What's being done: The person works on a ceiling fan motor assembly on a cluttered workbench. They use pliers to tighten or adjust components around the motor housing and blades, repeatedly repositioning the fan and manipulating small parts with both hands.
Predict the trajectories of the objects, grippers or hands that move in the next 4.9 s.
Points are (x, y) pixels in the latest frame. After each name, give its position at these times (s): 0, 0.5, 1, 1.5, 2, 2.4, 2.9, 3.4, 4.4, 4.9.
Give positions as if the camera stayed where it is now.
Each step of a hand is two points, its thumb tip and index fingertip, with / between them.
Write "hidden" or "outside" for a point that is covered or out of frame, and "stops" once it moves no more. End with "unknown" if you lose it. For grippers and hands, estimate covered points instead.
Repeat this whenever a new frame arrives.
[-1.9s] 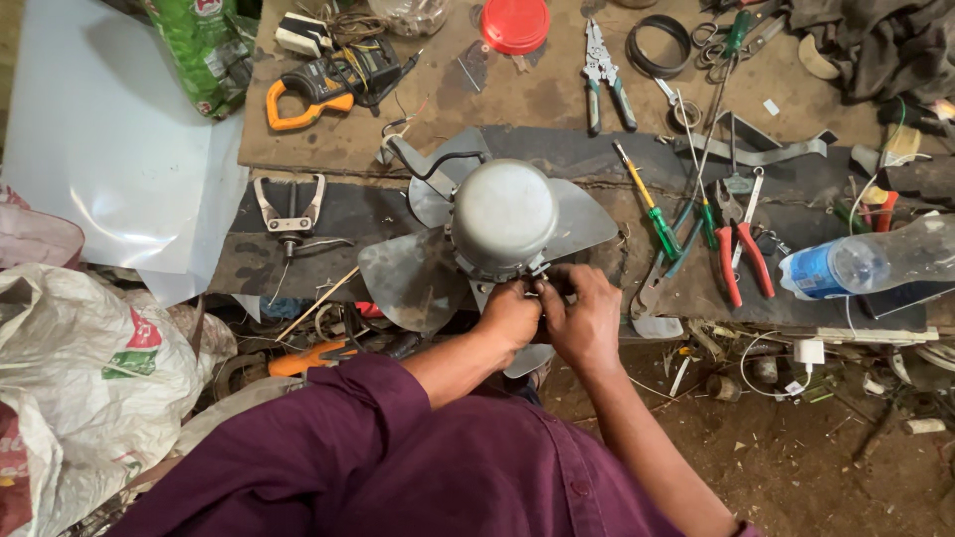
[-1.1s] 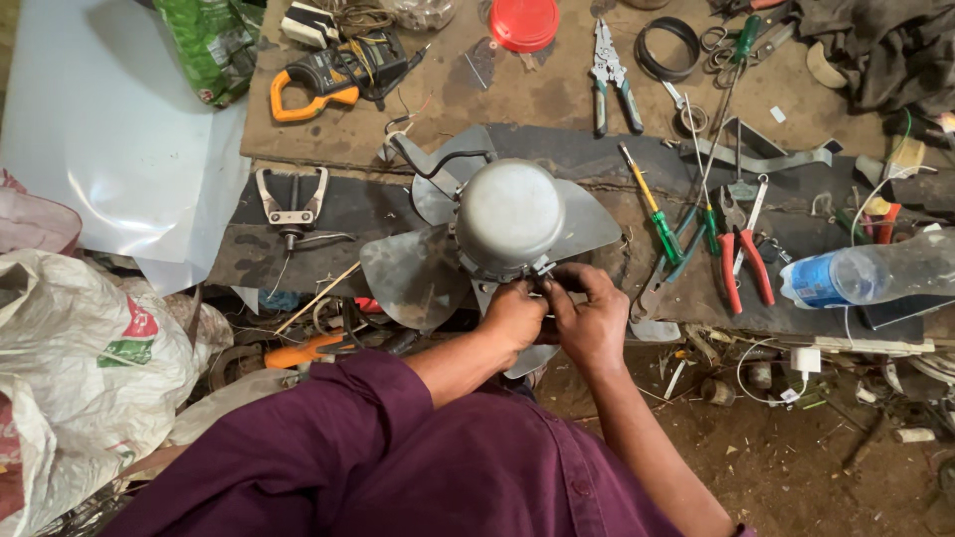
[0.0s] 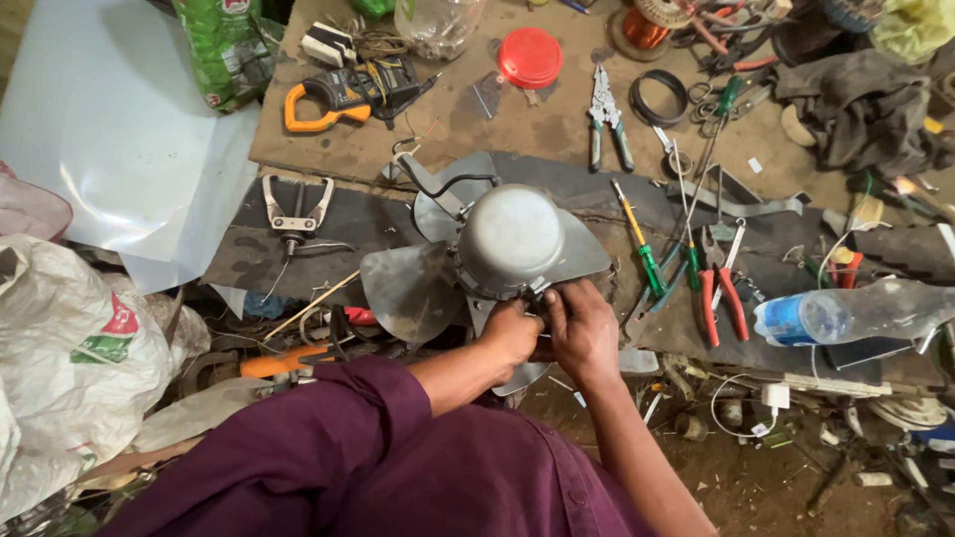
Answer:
grey fan motor with blades: (509, 248) (497, 240) (493, 237) (502, 252) (489, 255) (510, 254) (524, 260) (524, 265) (524, 263) (517, 263)
left hand: (550, 314)/(555, 305) (529, 312)/(537, 303) (534, 306)/(541, 302) (540, 298)/(544, 299) (547, 300)/(548, 291) (566, 304)/(548, 305) (563, 202)/(526, 196) stops
right hand: (549, 296)/(555, 294) (537, 302)/(546, 297) (543, 295)/(560, 288) (554, 299)/(571, 287) stops

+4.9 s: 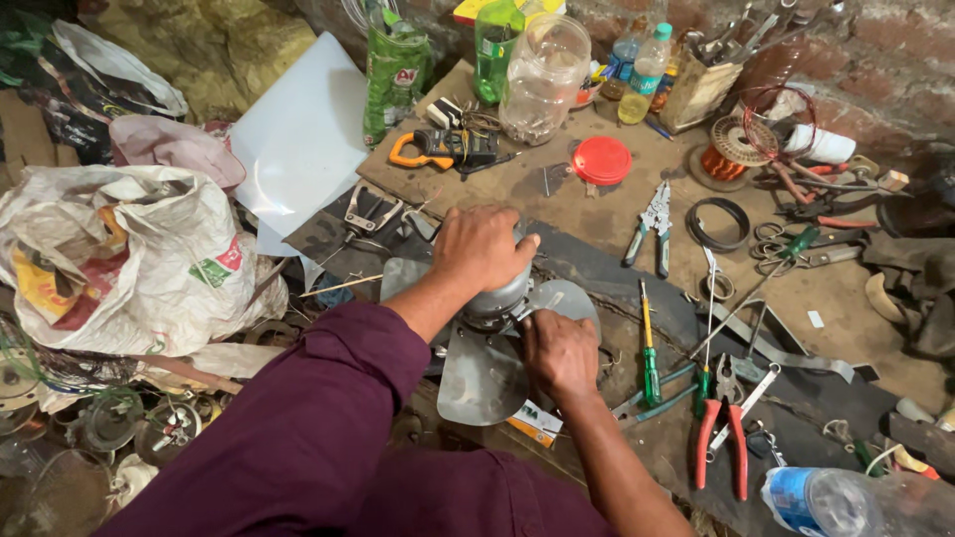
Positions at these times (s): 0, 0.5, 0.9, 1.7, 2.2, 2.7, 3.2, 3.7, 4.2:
grey fan motor with blades: (489, 286) (488, 287) (490, 284) (496, 287) (501, 274) stops
left hand: (535, 241)/(511, 228) (535, 240)/(510, 229) (535, 237)/(512, 225) (550, 283)/(550, 268) (546, 323)/(540, 313) (549, 317)/(546, 306) (544, 320)/(539, 307) stops
right hand: (527, 323)/(541, 328) (526, 323)/(540, 327) (522, 325)/(536, 328) (544, 376)/(559, 351) (562, 368)/(573, 345) stops

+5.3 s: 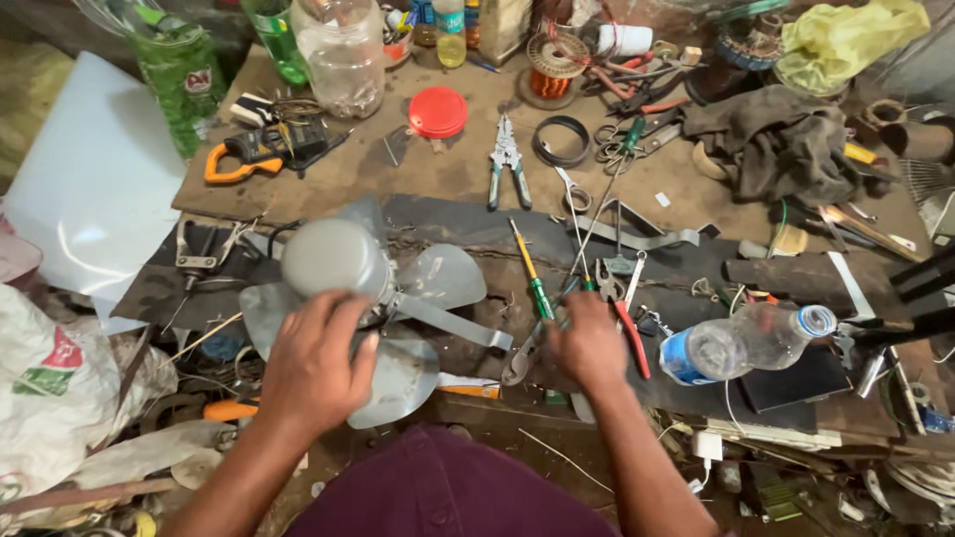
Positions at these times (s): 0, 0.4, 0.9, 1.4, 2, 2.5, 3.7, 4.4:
grey fan motor with blades: (339, 274) (339, 274) (366, 277) stops
red-handled pliers: (622, 313) (624, 307) (546, 327) (473, 322) (467, 317) (495, 322) (479, 319) (482, 313)
left hand: (373, 342)/(368, 300) (398, 367)/(393, 330) (457, 323)/(454, 332) (452, 312)/(458, 310) (452, 313)/(459, 309) (453, 313)/(456, 321) (456, 316)/(455, 317) (450, 311)/(458, 310)
right hand: (549, 323)/(563, 300) (617, 312)/(639, 304) (551, 377)/(535, 321) (516, 355)/(495, 317) (485, 370)/(486, 319) (537, 374)/(498, 326) (524, 353)/(511, 332) (526, 359)/(487, 306)

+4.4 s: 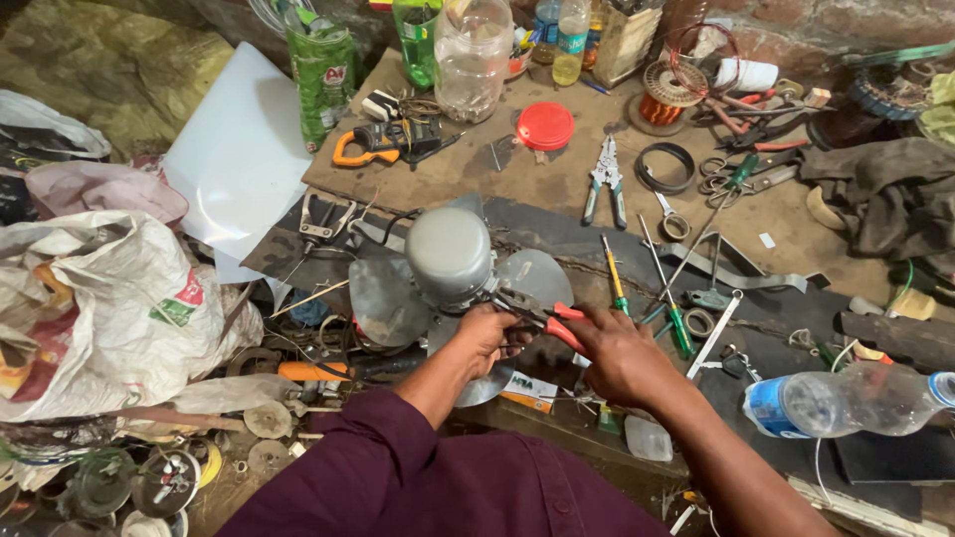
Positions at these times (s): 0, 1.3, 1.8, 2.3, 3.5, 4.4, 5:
red-handled pliers: (552, 321) (542, 323) (637, 328) (651, 349) stops
bent grey metal bracket: (740, 280) (740, 280) (740, 280) (740, 280) (746, 282) (763, 189) (641, 238)
left hand: (518, 315)/(525, 315) (519, 320)/(519, 320) (487, 260)/(476, 242) (496, 235)/(472, 220) (480, 203)/(453, 215) (482, 206)/(458, 221) (480, 214)/(455, 223)
right hand: (592, 373)/(560, 314) (580, 371)/(558, 325) (650, 375)/(650, 323) (649, 303)/(657, 288) (696, 280)/(710, 266) (785, 167)/(781, 189) (653, 218)/(640, 227)

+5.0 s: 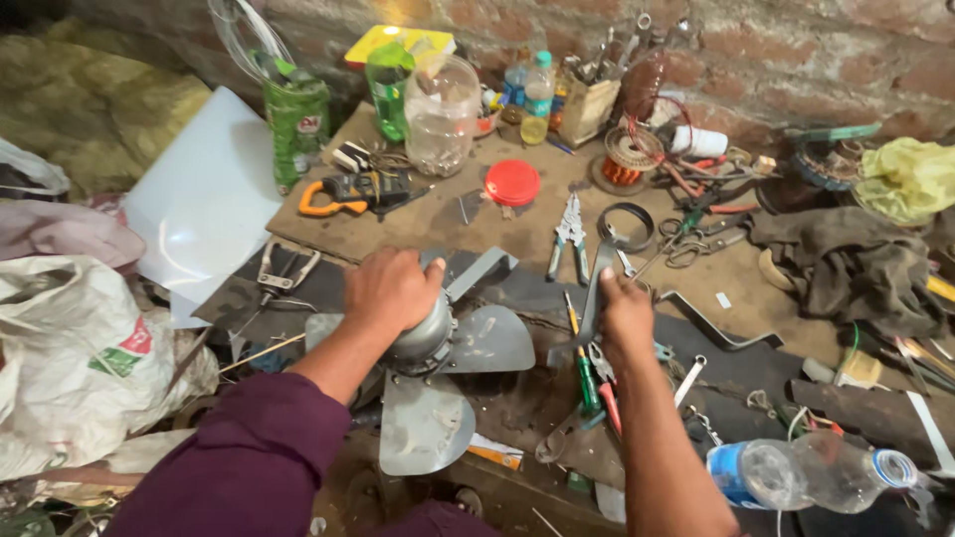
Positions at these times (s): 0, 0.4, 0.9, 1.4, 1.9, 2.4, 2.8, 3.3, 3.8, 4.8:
grey fan motor with blades: (413, 324) (398, 334) (412, 325) (401, 308) (407, 316) (406, 321) stops
bent grey metal bracket: (597, 291) (544, 359) (464, 432) (477, 424) (485, 422) (478, 426) (478, 439) (470, 436) hidden hidden
left hand: (438, 264)/(414, 271) (443, 282)/(425, 261) (448, 397)/(457, 402) (450, 379)/(456, 389) (459, 380)/(466, 391) (460, 374)/(472, 385) (461, 378)/(472, 383) (461, 375)/(472, 378) (460, 375)/(470, 380) (462, 377)/(470, 386)
right hand: (608, 272)/(596, 280) (544, 332)/(539, 350) (457, 407)/(471, 424) (554, 420)/(550, 417) (517, 393)/(515, 379) (458, 376)/(460, 365) (451, 370)/(457, 364) (450, 367)/(455, 361) (448, 366)/(459, 361) (448, 372)/(459, 369)

